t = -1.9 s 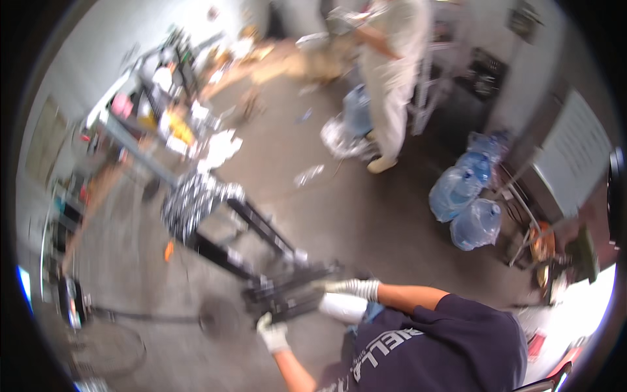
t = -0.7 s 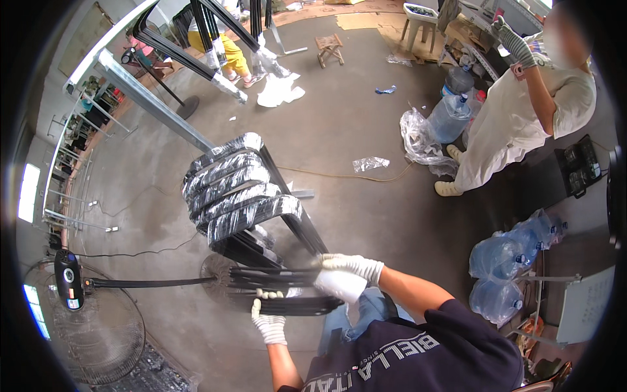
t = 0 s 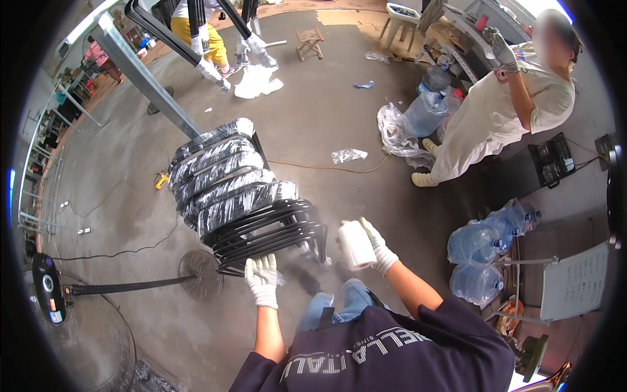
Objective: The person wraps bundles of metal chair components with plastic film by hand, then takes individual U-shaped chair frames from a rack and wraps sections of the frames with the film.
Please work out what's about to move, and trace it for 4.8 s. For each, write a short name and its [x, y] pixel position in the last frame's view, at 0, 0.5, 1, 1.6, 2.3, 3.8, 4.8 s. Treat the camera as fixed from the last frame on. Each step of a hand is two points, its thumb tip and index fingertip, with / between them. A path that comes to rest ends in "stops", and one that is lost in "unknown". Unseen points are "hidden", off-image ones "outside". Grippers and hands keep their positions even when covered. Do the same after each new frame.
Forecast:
bundle of black U-shaped metal tubes: [263, 235] [265, 228] [265, 228] [265, 228] [277, 232] [265, 254] [287, 305]
roll of clear plastic film: [356, 245] [356, 283] [371, 262] [355, 277] [352, 212] [329, 228] [329, 263]
left hand: [248, 259]/[251, 251] [290, 270]/[303, 260] [273, 275]/[283, 264] [249, 280]/[260, 272] [289, 241]/[290, 230] [298, 261]/[293, 229] [292, 340]/[291, 317]
right hand: [362, 218]/[343, 224] [364, 258]/[347, 263] [389, 238]/[374, 241] [369, 255]/[357, 258] [355, 188]/[345, 197] [319, 223]/[316, 221] [317, 251]/[311, 260]

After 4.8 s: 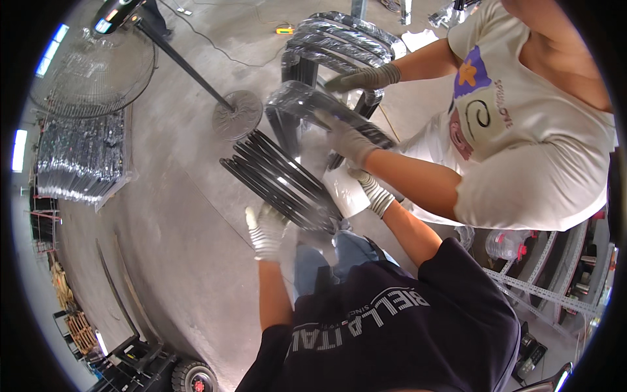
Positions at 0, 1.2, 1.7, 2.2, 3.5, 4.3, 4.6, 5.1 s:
bundle of black U-shaped metal tubes: [279, 183] [199, 280] [215, 193] [220, 168] [264, 191] [271, 187] [269, 186] [273, 190]
roll of clear plastic film: [346, 190] [254, 312] [271, 221] [289, 193] [332, 201] [337, 184] [316, 188] [312, 186]
left hand: [249, 209]/[269, 195] [182, 275]/[199, 253] [212, 215]/[220, 196] [236, 194]/[237, 178] [285, 174]/[237, 191] [291, 173]/[244, 189] [287, 173]/[238, 189] [260, 155]/[216, 170]
right hand: [350, 171]/[336, 173] [251, 302]/[241, 287] [264, 211]/[255, 204] [286, 187]/[270, 182] [320, 206]/[301, 184] [318, 177]/[307, 175] [300, 185]/[298, 172] [294, 188]/[293, 174]

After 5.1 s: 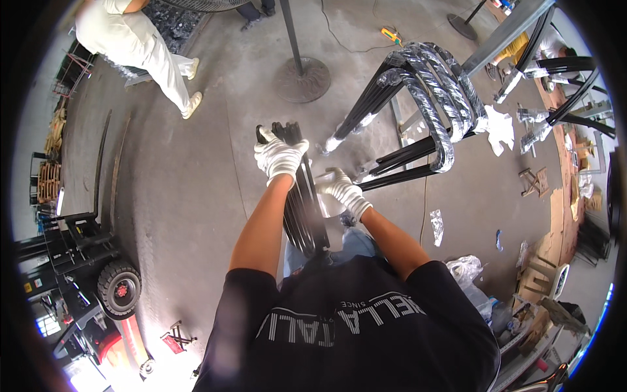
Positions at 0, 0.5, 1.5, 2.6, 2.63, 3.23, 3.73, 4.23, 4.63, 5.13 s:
bundle of black U-shaped metal tubes: [297, 186] [285, 189] [283, 188] [312, 185] [312, 185] [312, 185] [314, 169] [313, 168] [303, 172] [287, 177]
roll of clear plastic film: [330, 196] [322, 193] [324, 207] [349, 265] [348, 266] [329, 266] [329, 265] [305, 268] [304, 277] [315, 295]
left hand: [302, 145]/[254, 134] [281, 188]/[289, 180] [294, 216]/[297, 209] [330, 266]/[330, 258] [331, 267]/[330, 257] [338, 281]/[327, 253] [340, 279]/[317, 252] [318, 280]/[286, 261] [321, 285]/[289, 267] [317, 294]/[300, 285]
right hand: [314, 189]/[319, 175] [328, 185]/[326, 175] [322, 206]/[321, 195] [344, 284]/[343, 253] [344, 283]/[343, 253] [348, 243]/[321, 241] [329, 239]/[311, 236] [334, 243]/[317, 241] [315, 249]/[308, 245] [306, 251]/[297, 250]

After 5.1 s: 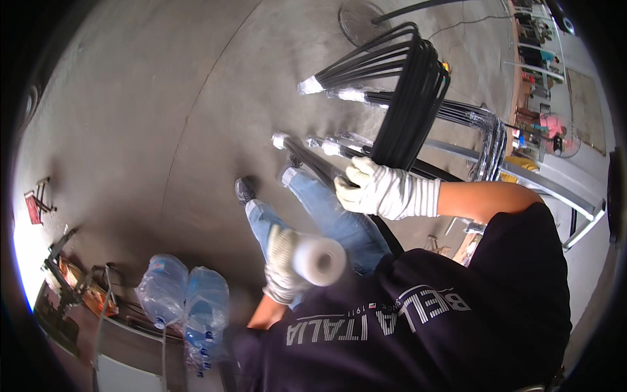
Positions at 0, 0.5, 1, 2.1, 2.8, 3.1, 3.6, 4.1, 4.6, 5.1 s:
bundle of black U-shaped metal tubes: [409, 113] [414, 118] [391, 141] [446, 159] [443, 156] [445, 161] [445, 161] [445, 161] [445, 161] [415, 147]
roll of clear plastic film: [317, 260] [375, 135] hidden [417, 203] [407, 178] [369, 169] [424, 207] [466, 240] [334, 135] [454, 196]
left hand: [320, 258]/[301, 235] [380, 164]/[376, 117] [370, 170]/[375, 146] [436, 154]/[424, 165] [417, 140]/[414, 146] [364, 200]/[352, 147] [346, 165]/[348, 155] [418, 208]/[416, 185] [344, 127]/[328, 127] [381, 149]/[377, 137]
right hand: [359, 203]/[344, 192] [372, 219]/[360, 195] [401, 176]/[392, 165] [409, 208]/[420, 201] [403, 196]/[401, 184] [371, 177]/[374, 170] [388, 171]/[384, 161] [480, 238]/[464, 219] [425, 152]/[410, 154] [470, 188]/[459, 178]

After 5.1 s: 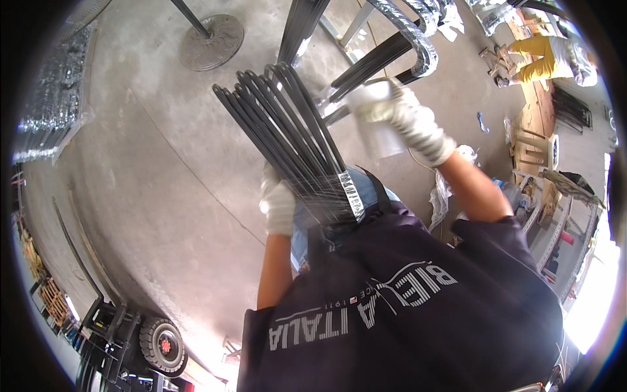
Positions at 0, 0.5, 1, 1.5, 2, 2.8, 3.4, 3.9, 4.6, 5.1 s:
bundle of black U-shaped metal tubes: [292, 145] [248, 145] [248, 145] [283, 136] [289, 132] [284, 125] [281, 134] [282, 132] [301, 146] [301, 146]
roll of clear plastic film: [375, 120] [219, 229] [324, 99] [347, 65] [391, 85] [226, 232] [395, 78] [181, 191] [248, 154] [277, 127]
left hand: [292, 165]/[284, 155] [206, 235]/[225, 209] [295, 129]/[306, 122] [231, 102]/[293, 75] [244, 92]/[294, 67] [257, 106]/[299, 77] [233, 102]/[293, 78] [218, 106]/[259, 77] [260, 148]/[257, 137] [293, 130]/[301, 119]
right hand: [370, 100]/[365, 83] [257, 162]/[252, 142] [303, 102]/[307, 98] [338, 43]/[328, 44] [390, 59]/[378, 73] [314, 157]/[315, 140] [381, 90]/[390, 47] [205, 200]/[208, 155] [225, 165]/[229, 139] [318, 118]/[314, 118]

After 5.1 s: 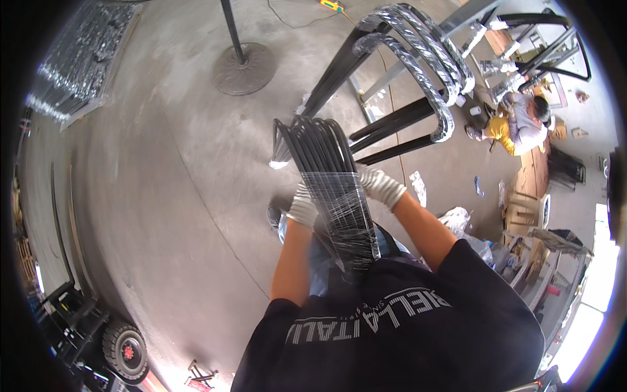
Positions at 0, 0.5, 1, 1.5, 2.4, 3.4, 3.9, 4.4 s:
roll of clear plastic film: [320, 165] [381, 138] [250, 198] [358, 156] [372, 108] [311, 111] [286, 114] [246, 209]
left hand: [323, 172]/[332, 164] [323, 174]/[319, 163] [242, 198]/[260, 188] [292, 146]/[296, 132] [319, 108]/[329, 105] [291, 163]/[297, 160] [254, 113]/[277, 114] [250, 178]/[257, 177]
right hand: [347, 166]/[341, 165] [379, 137]/[371, 123] [326, 142]/[324, 148] [354, 144]/[346, 146] [366, 92]/[352, 93] [336, 152]/[332, 159] [262, 94]/[269, 102] [294, 118]/[300, 127]

